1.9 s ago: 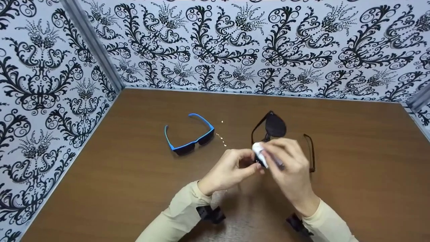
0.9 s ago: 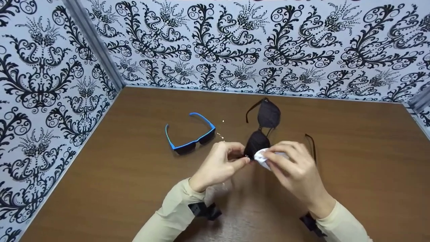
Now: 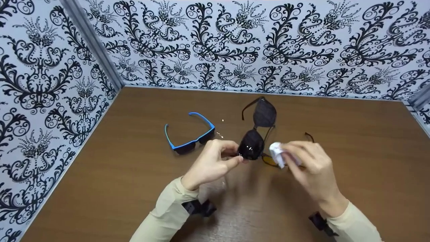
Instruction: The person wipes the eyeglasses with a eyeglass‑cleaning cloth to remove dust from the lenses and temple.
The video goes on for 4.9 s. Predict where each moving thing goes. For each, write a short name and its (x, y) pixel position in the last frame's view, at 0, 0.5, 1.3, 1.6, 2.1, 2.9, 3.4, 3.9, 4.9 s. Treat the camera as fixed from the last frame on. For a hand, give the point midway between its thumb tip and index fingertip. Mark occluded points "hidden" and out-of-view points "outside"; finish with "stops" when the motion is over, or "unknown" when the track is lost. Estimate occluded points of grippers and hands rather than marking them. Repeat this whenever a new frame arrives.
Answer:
black sunglasses with dark lenses: (259, 128) (266, 142) (263, 143) (264, 146) (264, 150) (262, 148) (262, 147) (269, 163) (268, 162)
white cleaning cloth: (277, 153) (292, 129) (284, 138) (280, 133) (287, 135) (284, 143) (269, 153) (289, 146) (290, 149)
left hand: (246, 160) (248, 171) (243, 171) (244, 172) (243, 175) (241, 173) (241, 174) (244, 185) (243, 184)
right hand: (283, 152) (297, 124) (284, 139) (281, 133) (288, 133) (286, 139) (271, 150) (290, 141) (292, 140)

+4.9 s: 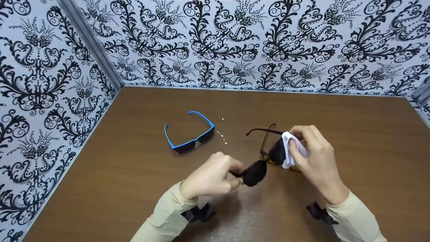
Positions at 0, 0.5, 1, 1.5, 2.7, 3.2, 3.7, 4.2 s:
black sunglasses with dark lenses: (267, 161) (267, 158) (268, 162) (267, 155) (268, 140) (256, 125) (255, 124) (272, 143)
white cleaning cloth: (290, 148) (277, 152) (281, 143) (264, 156) (277, 154) (260, 161) (265, 163) (279, 150)
left hand: (242, 183) (243, 183) (244, 183) (247, 180) (251, 172) (247, 159) (250, 161) (257, 174)
right hand: (292, 139) (276, 147) (278, 143) (266, 155) (277, 150) (265, 159) (269, 158) (280, 149)

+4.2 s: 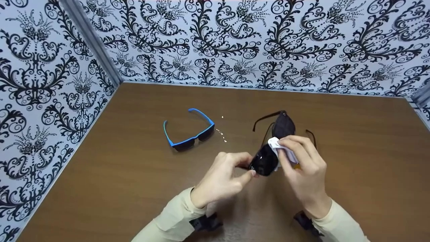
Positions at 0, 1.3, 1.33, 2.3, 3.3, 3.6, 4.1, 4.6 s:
black sunglasses with dark lenses: (273, 142) (264, 130) (263, 127) (276, 133) (274, 138) (270, 137) (269, 137) (275, 139)
white cleaning cloth: (280, 149) (289, 144) (289, 144) (274, 156) (256, 147) (253, 151) (254, 149) (261, 150)
left hand: (257, 173) (246, 161) (246, 160) (253, 157) (254, 169) (249, 165) (252, 166) (254, 165)
right hand: (282, 148) (301, 138) (300, 138) (282, 152) (256, 149) (259, 157) (256, 149) (263, 146)

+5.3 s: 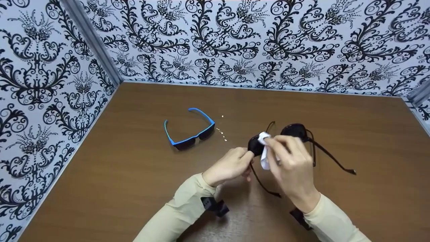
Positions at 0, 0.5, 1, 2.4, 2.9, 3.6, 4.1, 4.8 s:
black sunglasses with dark lenses: (277, 138) (279, 140) (277, 134) (275, 130) (284, 132) (279, 132) (274, 124) (277, 124)
white cleaning cloth: (265, 148) (252, 141) (262, 146) (274, 156) (280, 141) (289, 125) (282, 127) (285, 125)
left hand: (254, 162) (258, 163) (255, 159) (255, 156) (262, 160) (259, 157) (256, 154) (257, 151)
right hand: (270, 143) (257, 143) (266, 148) (278, 153) (285, 137) (295, 121) (286, 123) (290, 121)

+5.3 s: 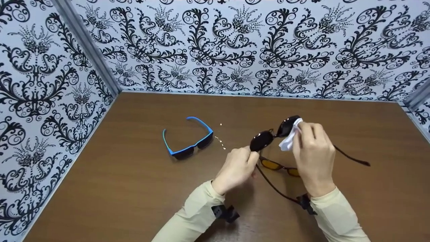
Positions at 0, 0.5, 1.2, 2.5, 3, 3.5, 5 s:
white cleaning cloth: (291, 134) (285, 138) (287, 137) (292, 135) (288, 144) (301, 136) (289, 135)
right hand: (301, 129) (290, 133) (293, 132) (300, 129) (290, 138) (316, 126) (291, 130)

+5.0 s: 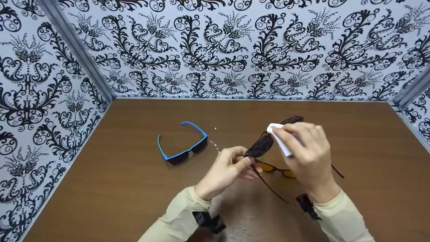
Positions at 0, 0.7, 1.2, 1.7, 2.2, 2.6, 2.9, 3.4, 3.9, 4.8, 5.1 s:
black sunglasses with dark lenses: (274, 134) (271, 134) (271, 133) (265, 126) (251, 121) (254, 123) (261, 131) (269, 139) (264, 135) (253, 129) (250, 127)
white cleaning cloth: (279, 136) (298, 134) (301, 133) (311, 133) (346, 125) (310, 152) (306, 148) (300, 137) (297, 144) (293, 171) (299, 169)
left hand: (257, 163) (255, 162) (254, 159) (248, 155) (237, 149) (239, 151) (243, 156) (249, 163) (244, 157) (232, 147) (230, 146)
right hand: (281, 132) (308, 122) (311, 123) (327, 127) (362, 122) (323, 142) (313, 138) (309, 128) (307, 137) (300, 169) (309, 165)

